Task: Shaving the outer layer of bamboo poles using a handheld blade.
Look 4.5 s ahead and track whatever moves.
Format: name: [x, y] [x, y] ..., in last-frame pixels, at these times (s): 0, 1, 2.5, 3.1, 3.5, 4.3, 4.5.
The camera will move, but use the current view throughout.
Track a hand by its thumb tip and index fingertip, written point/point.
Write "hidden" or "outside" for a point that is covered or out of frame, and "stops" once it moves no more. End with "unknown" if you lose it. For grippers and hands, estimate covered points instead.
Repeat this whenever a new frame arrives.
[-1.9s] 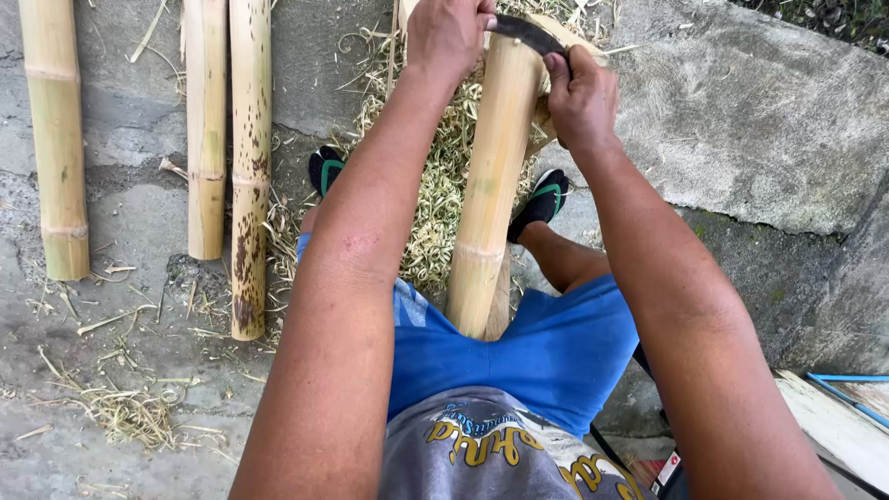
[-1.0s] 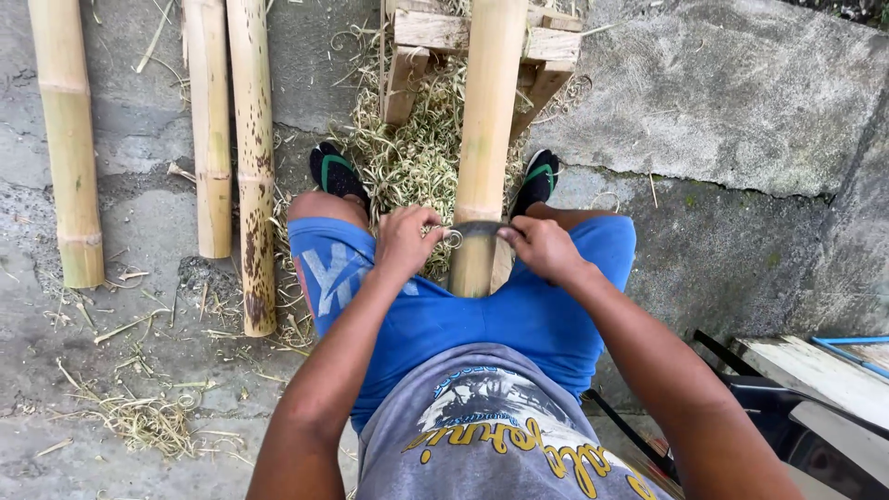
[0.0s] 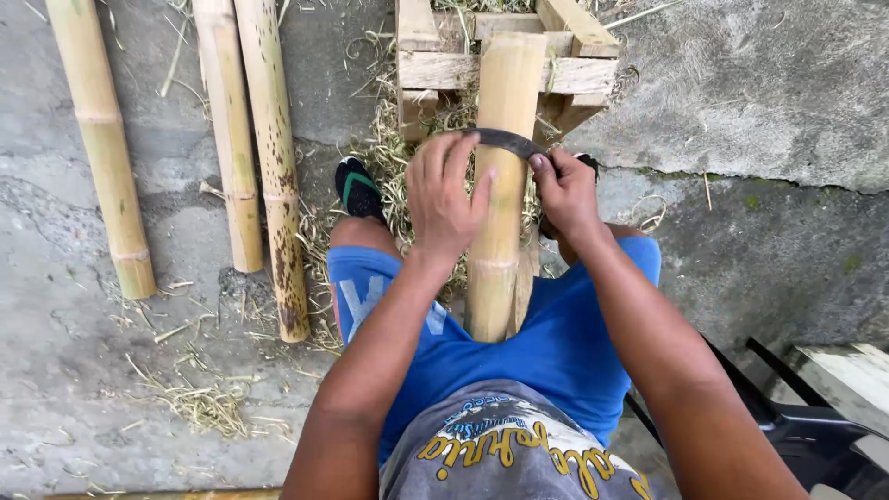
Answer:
curved knife with dark handle: [528, 149] [525, 28] [520, 33] [513, 140] [506, 248] [532, 27] [529, 71]
left hand: [492, 176]/[467, 142] outside/[460, 0] [472, 11]/[461, 13] [463, 131]/[455, 135] [459, 247]/[455, 249] [477, 2]/[469, 2] [484, 50]/[470, 56]
right hand: [534, 158]/[541, 175] [530, 33]/[535, 63] [527, 41]/[536, 65] [516, 145]/[533, 160] [512, 246]/[528, 249] [538, 33]/[544, 55] [533, 72]/[543, 99]

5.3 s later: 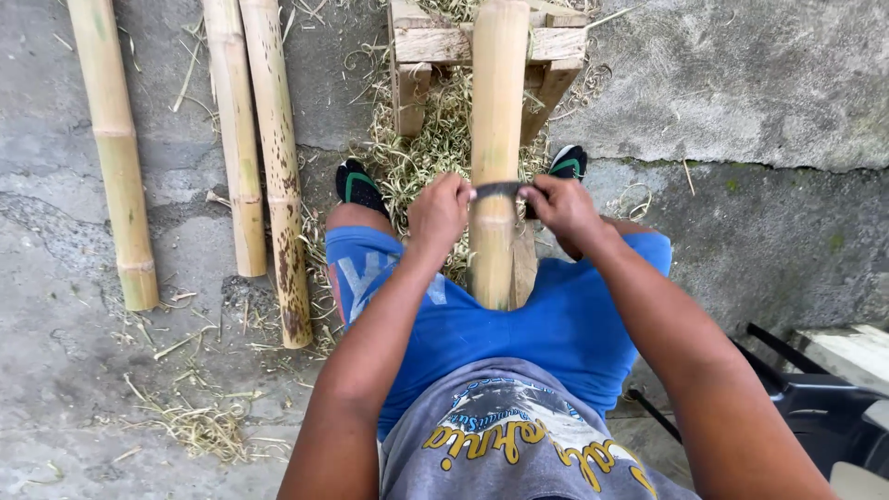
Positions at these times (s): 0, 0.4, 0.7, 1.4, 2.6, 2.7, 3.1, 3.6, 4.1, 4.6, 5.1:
curved knife with dark handle: [514, 189] [510, 30] [502, 0] [491, 171] outside [497, 2] [484, 109] [508, 185] [582, 38] [561, 91] [515, 90]
thick pale bamboo pole: [496, 153] [496, 153] [496, 153] [496, 153] [496, 153] [496, 153] [496, 153] [496, 153] [471, 135] [483, 122] [483, 122]
left hand: [468, 189]/[464, 193] [461, 15]/[457, 23] outside [446, 162]/[438, 169] outside outside [441, 101]/[436, 108] [430, 196]/[409, 179] [500, 157]/[466, 156] [420, 192]/[384, 160] [483, 78]/[468, 49]
right hand: [521, 192]/[538, 200] [518, 35]/[532, 56] [507, 2]/[527, 26] [494, 175]/[513, 187] outside/[522, 22] [502, 7]/[522, 31] [488, 111]/[509, 121] [520, 195]/[527, 216] [590, 53]/[569, 87] [569, 106]/[555, 129] [519, 93]/[534, 113]

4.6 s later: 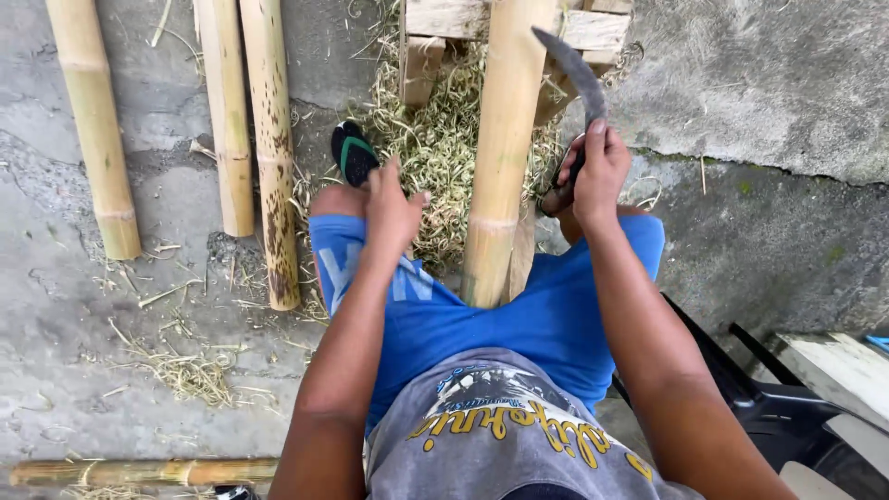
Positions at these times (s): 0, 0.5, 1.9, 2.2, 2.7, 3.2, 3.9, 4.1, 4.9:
curved knife with dark handle: [593, 106] [543, 99] outside [551, 1] [537, 77] outside [545, 7] outside [503, 216]
left hand: [427, 193]/[391, 154] [510, 82]/[498, 47] outside outside [497, 25]/[488, 40] outside outside outside [460, 208]/[454, 206]
right hand: [600, 124]/[581, 145] [548, 103]/[561, 126] outside/[558, 31] [554, 14]/[557, 46] [544, 69]/[553, 90] outside/[559, 27] [551, 12]/[564, 40] outside/[566, 13] [509, 219]/[528, 230]

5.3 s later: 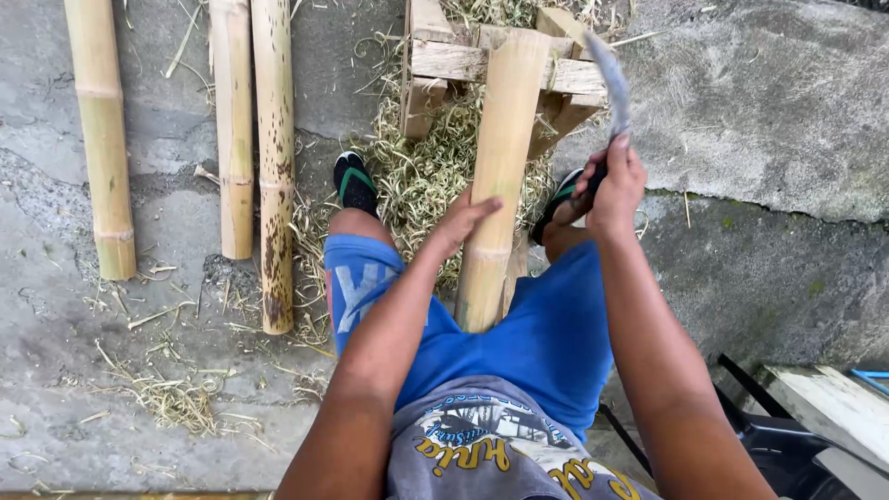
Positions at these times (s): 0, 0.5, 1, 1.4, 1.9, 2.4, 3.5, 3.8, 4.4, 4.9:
curved knife with dark handle: [620, 122] [629, 75] [613, 166] [623, 153] [638, 178] [671, 254] [682, 462] [713, 446] [692, 405] [689, 371]
thick pale bamboo pole: [497, 181] [510, 130] [537, 146] [548, 155] [537, 182] [531, 204] [520, 192] [479, 235] [549, 123] [522, 163]
left hand: [504, 204]/[488, 181] [529, 188]/[474, 153] [557, 102]/[493, 57] [552, 133]/[495, 100] [528, 224]/[484, 207] [490, 339]/[475, 271] [485, 252]/[490, 237] [414, 239]/[424, 213] [529, 136]/[495, 60] [520, 175]/[486, 132]
right hand: [627, 136]/[599, 159] [634, 92]/[604, 115] [618, 181]/[593, 195] [627, 167]/[599, 180] [637, 193]/[610, 201] [670, 266]/[646, 273] [682, 469]/[668, 477] [707, 449]/[693, 457] [689, 410]/[679, 425] [690, 380]/[682, 399]

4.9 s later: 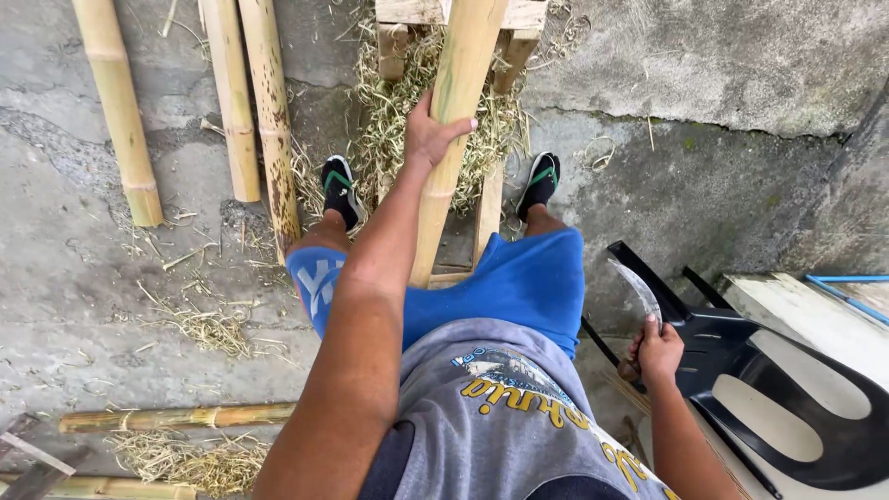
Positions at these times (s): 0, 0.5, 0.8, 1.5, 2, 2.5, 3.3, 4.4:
curved knife with dark handle: [651, 308] [637, 301] [655, 277] [599, 230] [592, 231] [594, 222] [608, 207] [605, 155]
thick pale bamboo pole: [453, 111] [453, 98] [460, 103] [464, 124] [480, 118] [470, 108] [465, 87] [471, 62]
left hand: [476, 129]/[445, 91] [465, 198]/[439, 178] [472, 206]/[433, 182] [449, 262]/[429, 228] [492, 237]/[447, 199] [477, 221]/[443, 193] [479, 187]/[426, 157] [487, 158]/[439, 136]
right hand: [652, 317]/[645, 334] [639, 310]/[632, 325] [649, 283]/[639, 296] [599, 242]/[583, 250] [594, 238]/[579, 246] [590, 230]/[578, 242] [609, 211]/[594, 221] [616, 172]/[584, 176]

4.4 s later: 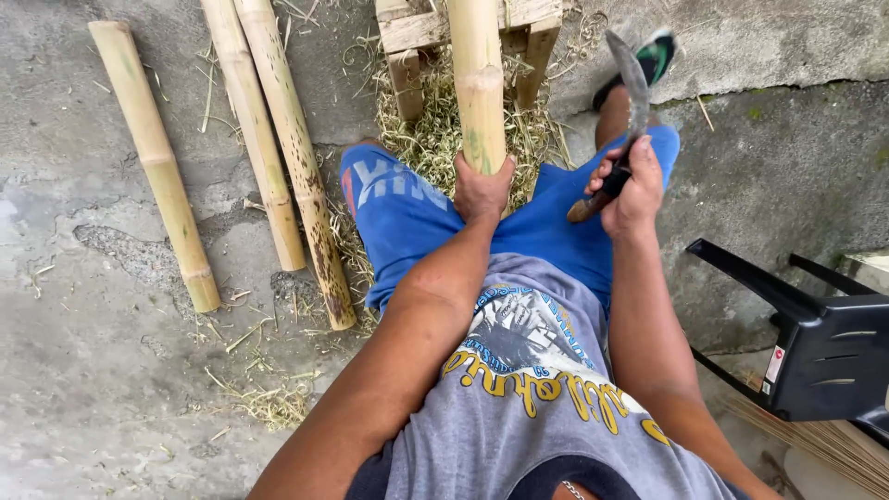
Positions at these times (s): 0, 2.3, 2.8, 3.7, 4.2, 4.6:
curved knife with dark handle: [638, 122] outside outside outside [535, 65] outside
thick pale bamboo pole: [479, 72] [507, 61] stops
left hand: [513, 159]/[462, 150] outside outside outside [486, 61]/[484, 62] outside
right hand: [654, 136]/[620, 150] outside outside outside [549, 62]/[563, 74] outside

